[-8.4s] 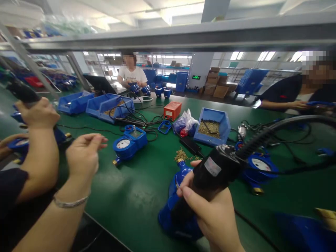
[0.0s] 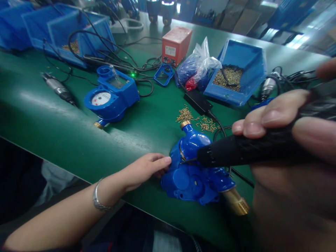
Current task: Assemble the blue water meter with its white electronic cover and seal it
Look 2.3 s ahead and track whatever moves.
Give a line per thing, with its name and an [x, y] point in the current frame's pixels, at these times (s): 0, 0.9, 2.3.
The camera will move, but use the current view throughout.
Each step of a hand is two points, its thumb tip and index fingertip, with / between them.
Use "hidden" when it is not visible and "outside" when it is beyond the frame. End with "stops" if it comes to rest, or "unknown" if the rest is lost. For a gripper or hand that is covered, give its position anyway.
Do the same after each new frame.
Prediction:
black corded electric screwdriver: [262, 146] [223, 127] hidden
blue water meter with brass fittings: [194, 172] [192, 168] [194, 179]
left hand: [173, 160]/[172, 166] [187, 171]/[187, 167] [191, 171]/[191, 167]

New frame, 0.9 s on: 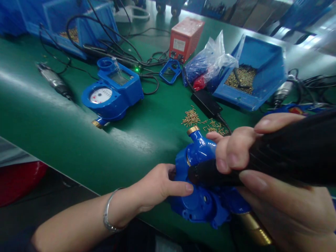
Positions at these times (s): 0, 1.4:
blue water meter with brass fittings: [202, 183] [202, 194]

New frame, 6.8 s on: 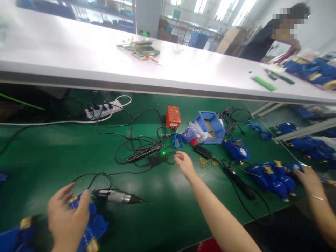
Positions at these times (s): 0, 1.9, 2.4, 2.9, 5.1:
clear bags of blue and red parts: [193, 133] [195, 127] [148, 168] outside outside
blue bin of brass screws: [211, 127] [208, 130] hidden hidden outside
left hand: [103, 184]/[91, 177] [190, 129]/[188, 129] [140, 176]/[129, 185] unknown
right hand: [174, 155]/[175, 153] [214, 129]/[213, 131] unknown

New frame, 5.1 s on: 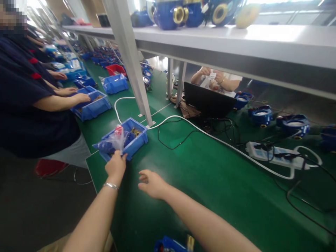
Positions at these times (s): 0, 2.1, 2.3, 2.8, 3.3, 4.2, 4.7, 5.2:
blue water meter with brass fittings: hidden [169, 208] [186, 228] hidden hidden hidden hidden hidden
right hand: [149, 169]/[149, 167] [166, 230]/[176, 201] outside/[200, 225] unknown

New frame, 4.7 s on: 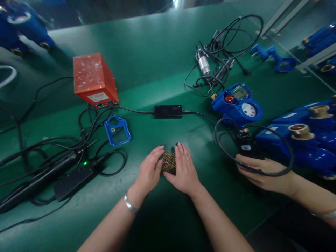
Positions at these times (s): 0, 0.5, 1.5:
pile of loose brass screws: [169, 162] [163, 168] [152, 184]
left hand: [160, 161]/[165, 153] [152, 167]/[152, 156] [152, 171]/[156, 167]
right hand: [165, 170]/[174, 147] [159, 149]/[161, 152] [161, 174]/[161, 159]

